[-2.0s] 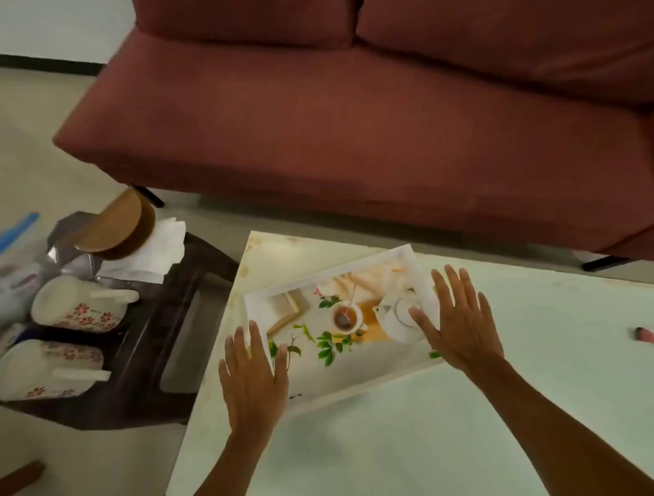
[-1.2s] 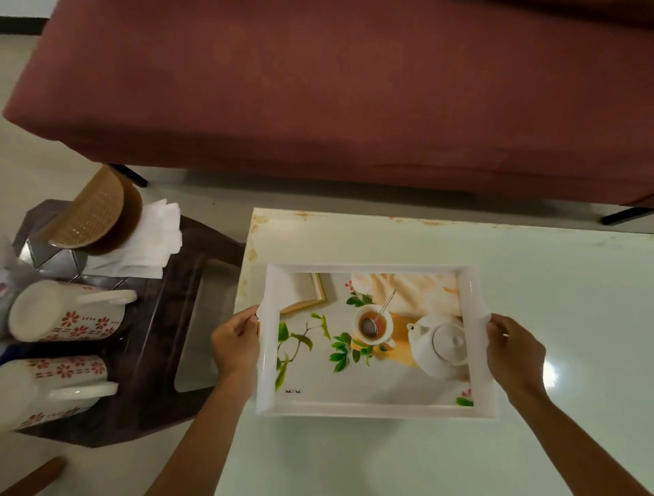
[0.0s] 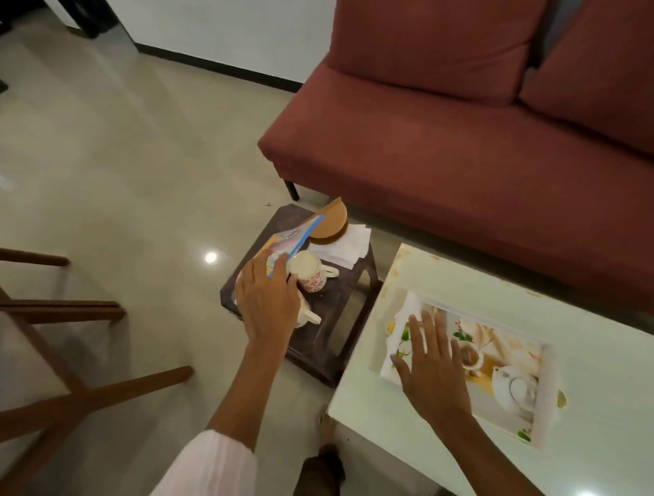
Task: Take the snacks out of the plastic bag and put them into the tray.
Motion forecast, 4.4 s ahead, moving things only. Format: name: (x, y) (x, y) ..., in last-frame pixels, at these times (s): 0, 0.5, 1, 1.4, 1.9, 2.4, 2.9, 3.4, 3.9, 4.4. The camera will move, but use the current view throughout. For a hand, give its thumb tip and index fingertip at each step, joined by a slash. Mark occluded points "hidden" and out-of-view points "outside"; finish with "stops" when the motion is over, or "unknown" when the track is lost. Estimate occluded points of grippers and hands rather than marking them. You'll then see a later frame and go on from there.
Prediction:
clear zip bag with blue seal: (286, 245) (259, 241) (307, 262) (382, 396) (477, 449) (499, 447) (489, 435) (388, 407) (431, 383) (460, 437)
orange Kurkure snack packet: hidden hidden hidden hidden hidden hidden (502, 484) (378, 432) (414, 411) outside
pink snack packet: hidden hidden hidden hidden hidden (538, 470) (514, 441) (396, 388) (444, 400) (483, 410)
left hand: (292, 277)/(280, 258) (223, 236)/(222, 240) (268, 274)/(279, 275) (389, 353)/(390, 366) (502, 432)/(529, 454) (453, 409)/(480, 420) (454, 411)/(465, 404) (359, 386)/(377, 382) (395, 383)/(401, 390) (452, 405)/(454, 405)
right hand: (395, 347)/(414, 318) (306, 285)/(327, 265) (278, 257)/(271, 265) (359, 386)/(367, 393) (535, 464)/(520, 479) outside outside (392, 422)/(390, 439) (423, 408)/(430, 388) outside

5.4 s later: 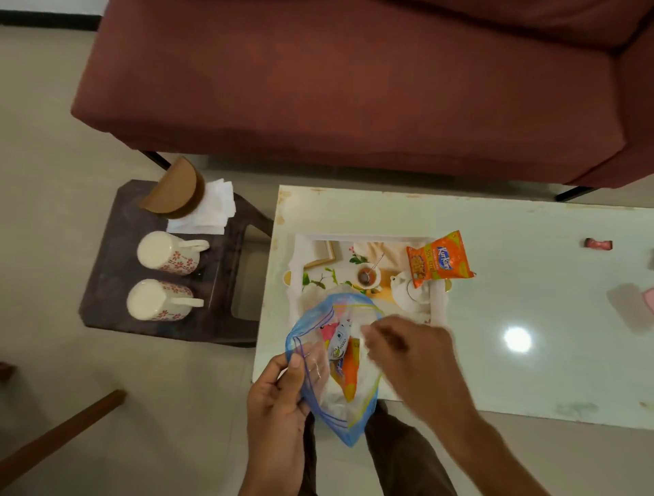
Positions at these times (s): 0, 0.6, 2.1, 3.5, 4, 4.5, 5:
clear zip bag with blue seal: (335, 363) (266, 374) (322, 362) (275, 321) (276, 329) (304, 348) (328, 360)
pink snack packet: (336, 337) (293, 366) (437, 316) (447, 321) stops
orange Kurkure snack packet: hidden hidden (335, 357) (300, 324) (410, 314) (422, 258) (412, 255)
orange Kurkure snack packet: hidden hidden hidden hidden (285, 319) (320, 325) (344, 340)
orange Kurkure snack packet: hidden hidden hidden hidden (272, 334) (307, 341) (329, 354)
left hand: (298, 358)/(312, 347) (239, 368)/(252, 360) (279, 353)/(289, 341) (262, 362)/(276, 353) (240, 337)/(251, 332) (263, 361)/(274, 349) (290, 373)/(293, 356)
right hand: (364, 330)/(366, 341) (284, 378)/(295, 341) (440, 314)/(451, 301) (256, 318)/(301, 303) (465, 297)/(463, 279) (437, 235)/(436, 233) (419, 238)/(421, 233)

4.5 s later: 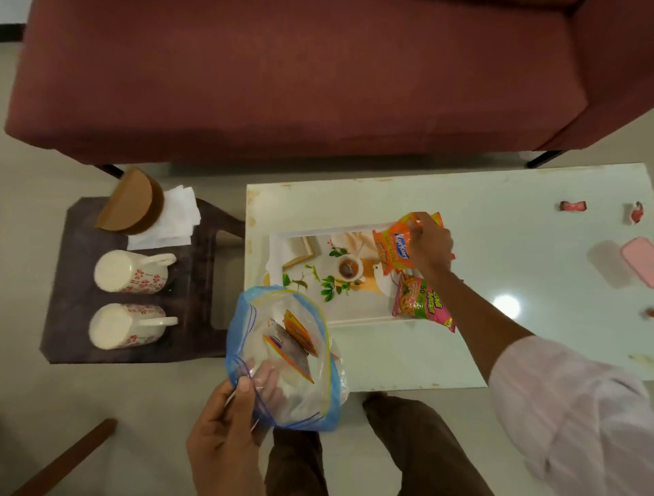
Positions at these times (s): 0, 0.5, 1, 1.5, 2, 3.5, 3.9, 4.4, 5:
clear zip bag with blue seal: (286, 358) (312, 367) (310, 393) (237, 378) (224, 372) (292, 398) (276, 388) (269, 378) (263, 399)
orange Kurkure snack packet: (299, 331) (325, 343) (310, 363) (249, 368) (371, 337) (422, 299) stops
orange Kurkure snack packet: (288, 350) (313, 361) (281, 363) (250, 366) (217, 369) (288, 369) (270, 376) (358, 382) (384, 295)
left hand: (242, 379)/(253, 365) (272, 389)/(274, 369) (277, 405)/(284, 384) (199, 396)/(210, 385) (181, 380)/(184, 366) (261, 424)/(268, 404) (232, 418)/(244, 402) (223, 398)/(227, 384) (209, 424)/(222, 410)
right hand: (414, 218)/(413, 217) (395, 224)/(397, 219) (320, 363)/(315, 348) (224, 369)/(251, 327) (376, 323)/(393, 313) (307, 375)/(304, 360) (262, 394)/(268, 358) (400, 393)/(394, 365) (403, 290)/(400, 287)

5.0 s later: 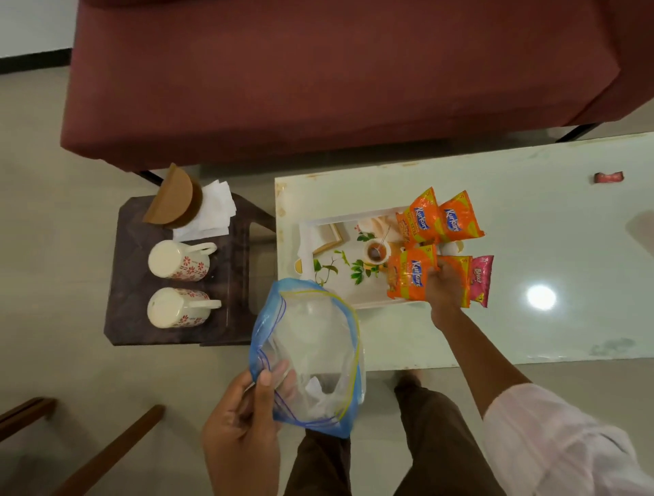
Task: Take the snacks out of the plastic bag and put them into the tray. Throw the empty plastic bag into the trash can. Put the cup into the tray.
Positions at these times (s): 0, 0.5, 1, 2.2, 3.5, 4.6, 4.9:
clear zip bag with blue seal: (309, 356) (366, 346) (501, 403) outside outside hidden hidden
pink snack packet: (480, 280) (491, 271) (480, 278) stops
left hand: (263, 377)/(273, 363) (325, 364)/(329, 346) (526, 394)/(515, 380) outside (613, 305)/(627, 295) (328, 368)/(294, 345) (215, 342)/(186, 328)
right hand: (431, 266)/(428, 264) (481, 276)/(476, 267) (526, 456)/(563, 336) outside outside (400, 312)/(408, 282) (290, 319)/(292, 280)

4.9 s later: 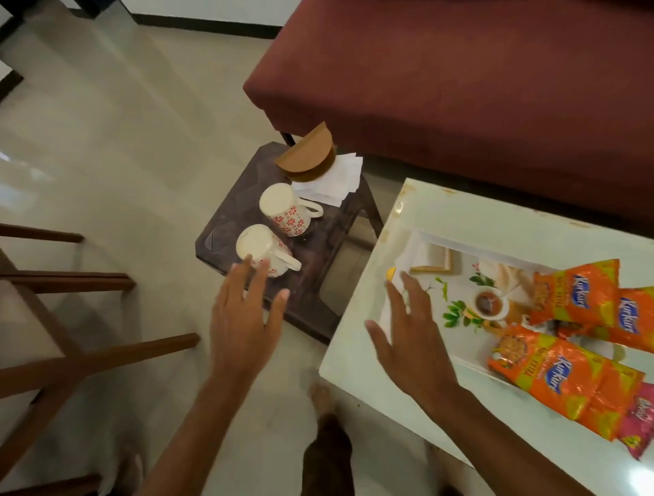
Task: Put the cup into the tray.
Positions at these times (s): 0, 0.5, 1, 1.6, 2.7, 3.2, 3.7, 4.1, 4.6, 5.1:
white mug with red flowers: (265, 251) (260, 247) (351, 279) (455, 317) (463, 329) stops
white mug with red flowers: (286, 209) (286, 209) (286, 209) (286, 209) (286, 209) (288, 213) (453, 256) (486, 270) (477, 272) (483, 277)
left hand: (283, 295)/(265, 267) (244, 241)/(250, 243) (329, 262)/(339, 260) (440, 298)/(444, 304) (254, 205)/(252, 197) (276, 196)/(280, 197) (441, 237)/(434, 241) (483, 253)/(466, 259) (473, 257)/(460, 262) (317, 174)/(304, 159)
right hand: (368, 316)/(391, 276) (283, 266)/(288, 251) (374, 308)/(382, 297) (473, 343)/(474, 340) (384, 253)/(384, 244) (308, 203)/(308, 201) (486, 242)/(474, 232) (518, 261)/(508, 253) (517, 264)/(512, 251) (402, 243)/(421, 229)

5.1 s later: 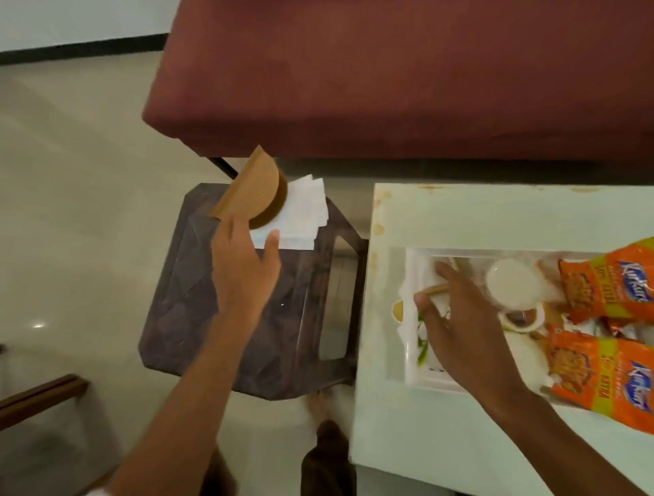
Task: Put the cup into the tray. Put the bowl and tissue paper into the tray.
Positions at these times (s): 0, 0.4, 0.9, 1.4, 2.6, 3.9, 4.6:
brown semicircular napkin holder: (252, 190) (261, 181) (289, 244) (421, 311) (436, 311) stops
white tissue papers: (297, 213) (297, 213) (297, 213) (297, 213) (297, 213) (277, 205) (309, 252)
left hand: (275, 226)/(250, 209) (256, 206)/(240, 166) (263, 258)/(276, 247) (394, 287)/(430, 292) (400, 288)/(429, 291) (243, 218)/(239, 208) (280, 248)/(281, 238)
right hand: (421, 295)/(435, 264) (337, 311)/(369, 281) (290, 267)/(311, 237) (448, 303)/(421, 293) (447, 293)/(454, 285) (277, 200)/(296, 194) (313, 241)/(333, 223)

